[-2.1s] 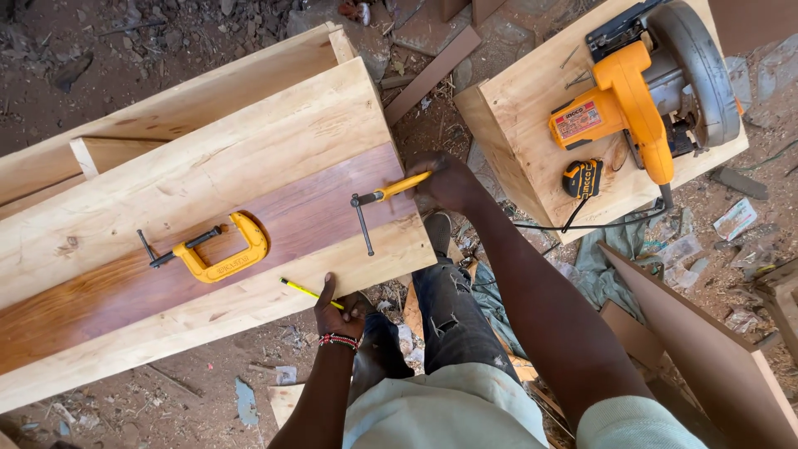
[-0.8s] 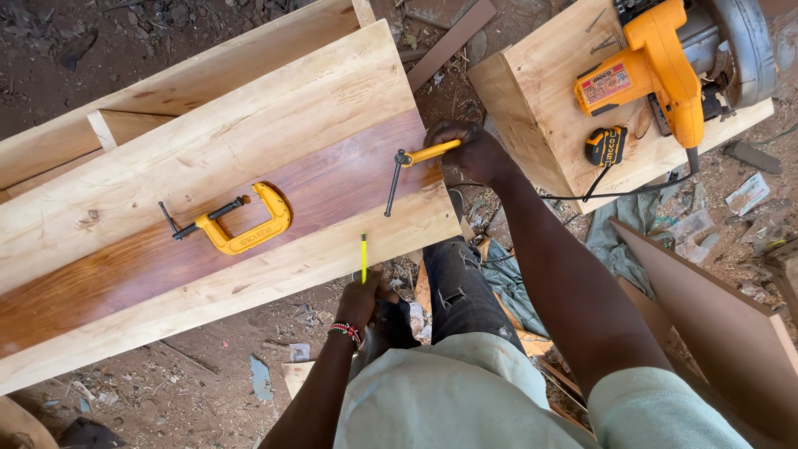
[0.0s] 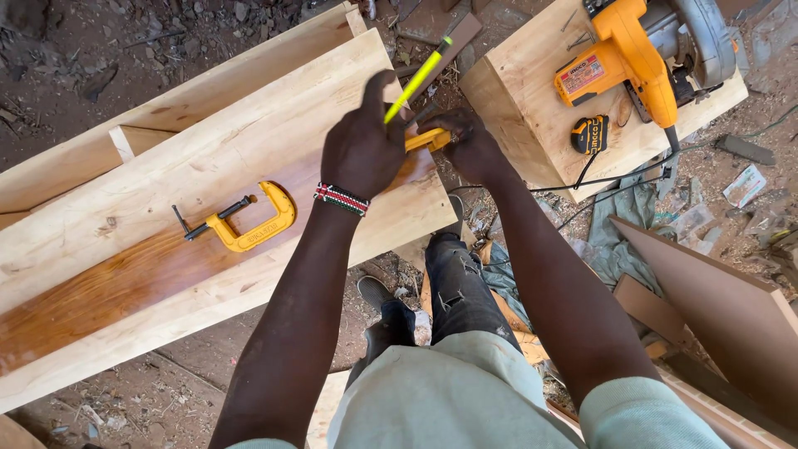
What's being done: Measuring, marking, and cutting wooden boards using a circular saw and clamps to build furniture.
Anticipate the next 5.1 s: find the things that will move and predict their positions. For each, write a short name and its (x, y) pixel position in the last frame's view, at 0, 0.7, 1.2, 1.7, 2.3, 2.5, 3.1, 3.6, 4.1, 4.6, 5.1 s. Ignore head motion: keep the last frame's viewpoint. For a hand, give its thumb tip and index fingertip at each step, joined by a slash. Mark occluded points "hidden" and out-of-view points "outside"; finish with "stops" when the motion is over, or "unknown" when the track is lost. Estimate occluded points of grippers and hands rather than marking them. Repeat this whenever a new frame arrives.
yellow C-clamp: (424, 140) (396, 150) (380, 160) (388, 165) (378, 168) (393, 161) (407, 158) (419, 156) (402, 157) (377, 165) (407, 151)
yellow pencil: (416, 80) (309, 213) (283, 313) (277, 295) (285, 296) (281, 297) (306, 259) (325, 236) (323, 237) (324, 215) (346, 133)
left hand: (395, 119)/(388, 83) (315, 243)/(297, 208) (289, 343)/(281, 314) (280, 322)/(273, 292) (289, 322)/(283, 295) (285, 321)/(280, 293) (309, 281)/(317, 273) (322, 258)/(331, 259) (322, 258)/(331, 259) (324, 239)/(326, 231) (375, 211)/(325, 136)
right hand: (442, 146)/(422, 127) (414, 128)/(383, 117) (396, 155)/(391, 150) (400, 156)/(414, 142) (403, 161)/(394, 146) (427, 159)/(430, 153) (362, 178)/(372, 140) (423, 130)/(431, 128) (409, 170)/(422, 171) (405, 208)/(379, 148) (435, 150)/(406, 140)

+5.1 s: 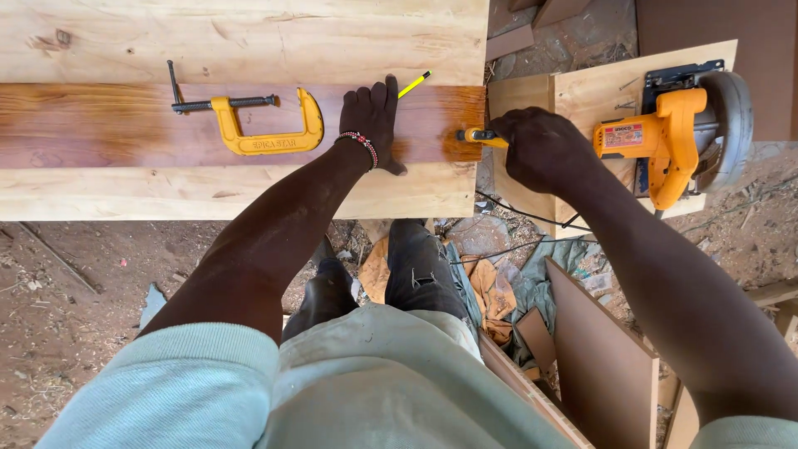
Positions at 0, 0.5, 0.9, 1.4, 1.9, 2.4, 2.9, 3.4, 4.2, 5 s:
yellow C-clamp: (266, 128) (266, 128) (266, 128) (266, 128) (266, 128) (266, 128) (266, 128) (266, 128) (266, 128) (312, 119)
yellow pencil: (413, 85) (413, 91) (414, 89) (415, 88) (416, 87) (416, 87) (414, 90) (414, 87) (404, 90) outside
left hand: (402, 176)/(390, 77) (402, 174)/(390, 85) (403, 173)/(390, 85) (402, 174)/(389, 87) (403, 174)/(388, 87) (403, 173)/(390, 85) (400, 177)/(389, 90) (400, 174)/(389, 87) (402, 173)/(380, 95) outside
right hand: (518, 150)/(488, 126) (508, 137)/(483, 124) (499, 132)/(480, 127) (492, 145)/(505, 115) (493, 142)/(520, 113) (494, 136)/(491, 126) (457, 159)/(503, 143) (495, 96)/(499, 129) (481, 145)/(519, 156) (233, 120)/(271, 99)

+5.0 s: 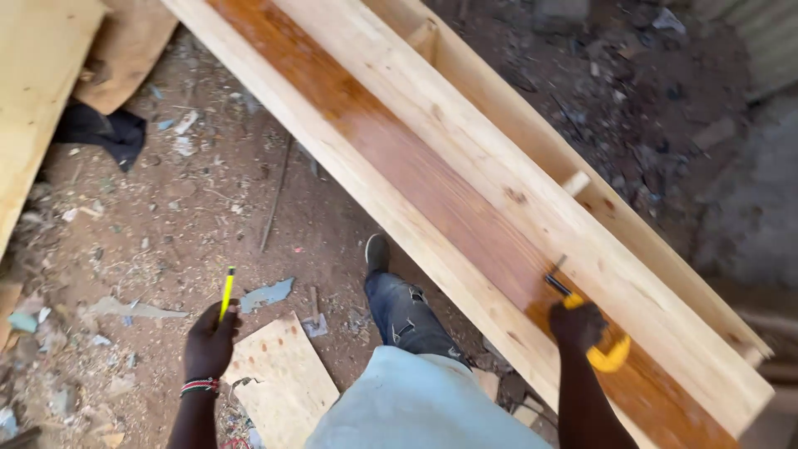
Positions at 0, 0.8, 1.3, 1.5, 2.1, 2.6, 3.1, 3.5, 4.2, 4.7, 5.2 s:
yellow C-clamp: (598, 339) outside (208, 47) (271, 19) outside outside outside outside outside outside outside
yellow pencil: (227, 294) (133, 112) outside outside outside outside outside outside outside outside outside
glossy brown wooden strip: (418, 181) (418, 181) (418, 181) (418, 181) outside outside outside outside outside outside outside
left hand: (230, 308)/(237, 302) (142, 116)/(157, 127) outside/(143, 7) outside outside outside outside outside outside outside outside
right hand: (556, 299)/(586, 309) outside (181, 46)/(194, 49) (255, 15)/(262, 14) outside outside outside outside outside outside outside

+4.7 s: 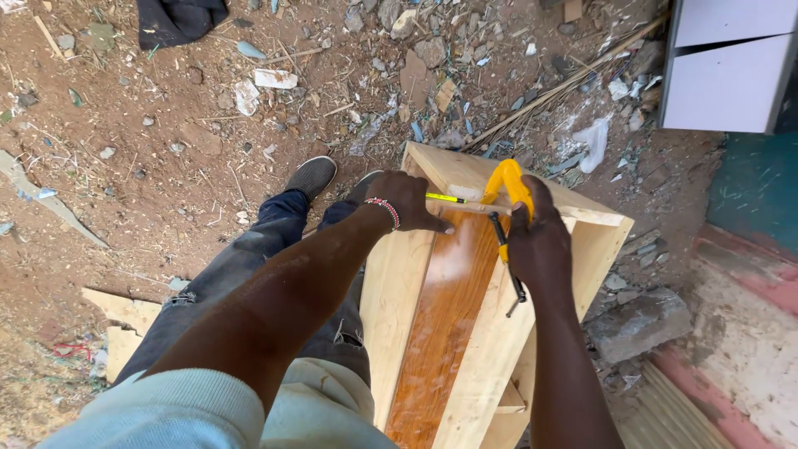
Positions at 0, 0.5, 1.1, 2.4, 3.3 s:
yellow C-clamp: (511, 206) (510, 197) (506, 194) (462, 340) outside
yellow pencil: (444, 198) (453, 202) (455, 206) (504, 279) (545, 413)
glossy brown wooden strip: (439, 327) (446, 329) (449, 330) outside outside
left hand: (452, 233)/(419, 199) (459, 239)/(424, 206) (462, 242)/(425, 209) (494, 317)/(430, 318) outside/(388, 446)
right hand: (523, 205)/(526, 177) (520, 189)/(517, 156) (508, 181)/(498, 158) (502, 365)/(489, 323) outside

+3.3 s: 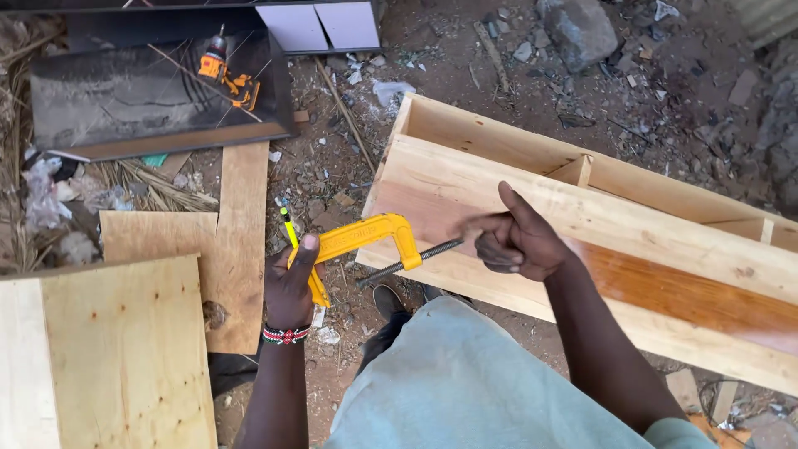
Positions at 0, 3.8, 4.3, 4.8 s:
yellow C-clamp: (359, 243) (473, 286) (330, 334) (335, 296)
yellow pencil: (289, 227) (450, 239) (418, 182) (397, 144)
left hand: (309, 237)/(322, 272) (448, 258)/(421, 276) unknown
right hand: (499, 188)/(448, 232) (469, 346)/(441, 325) (359, 341)/(334, 316) (324, 282)/(331, 275)

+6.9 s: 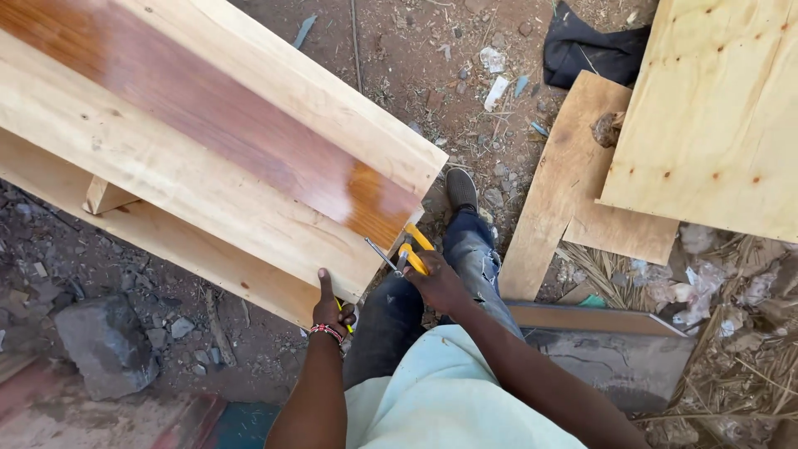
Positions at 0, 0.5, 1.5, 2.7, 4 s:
yellow C-clamp: (415, 249) (440, 207) (416, 231) (402, 240) (403, 238)
yellow pencil: (343, 316) (346, 318) (338, 329) (342, 319) (359, 243)
wide pale wooden board: (193, 143) (174, 139) (178, 156) (189, 158) (205, 157)
glossy brown wooden strip: (212, 112) (188, 102) (194, 121) (216, 125) (238, 140)
left hand: (322, 270)/(344, 295) (309, 266)/(343, 295) (294, 281)/(329, 309) (311, 271)/(336, 301) (381, 256)/(357, 256)
right hand: (408, 258)/(415, 247) (443, 221)/(439, 216) (416, 256)/(409, 239) (403, 250)/(398, 237) (404, 255)/(410, 208)

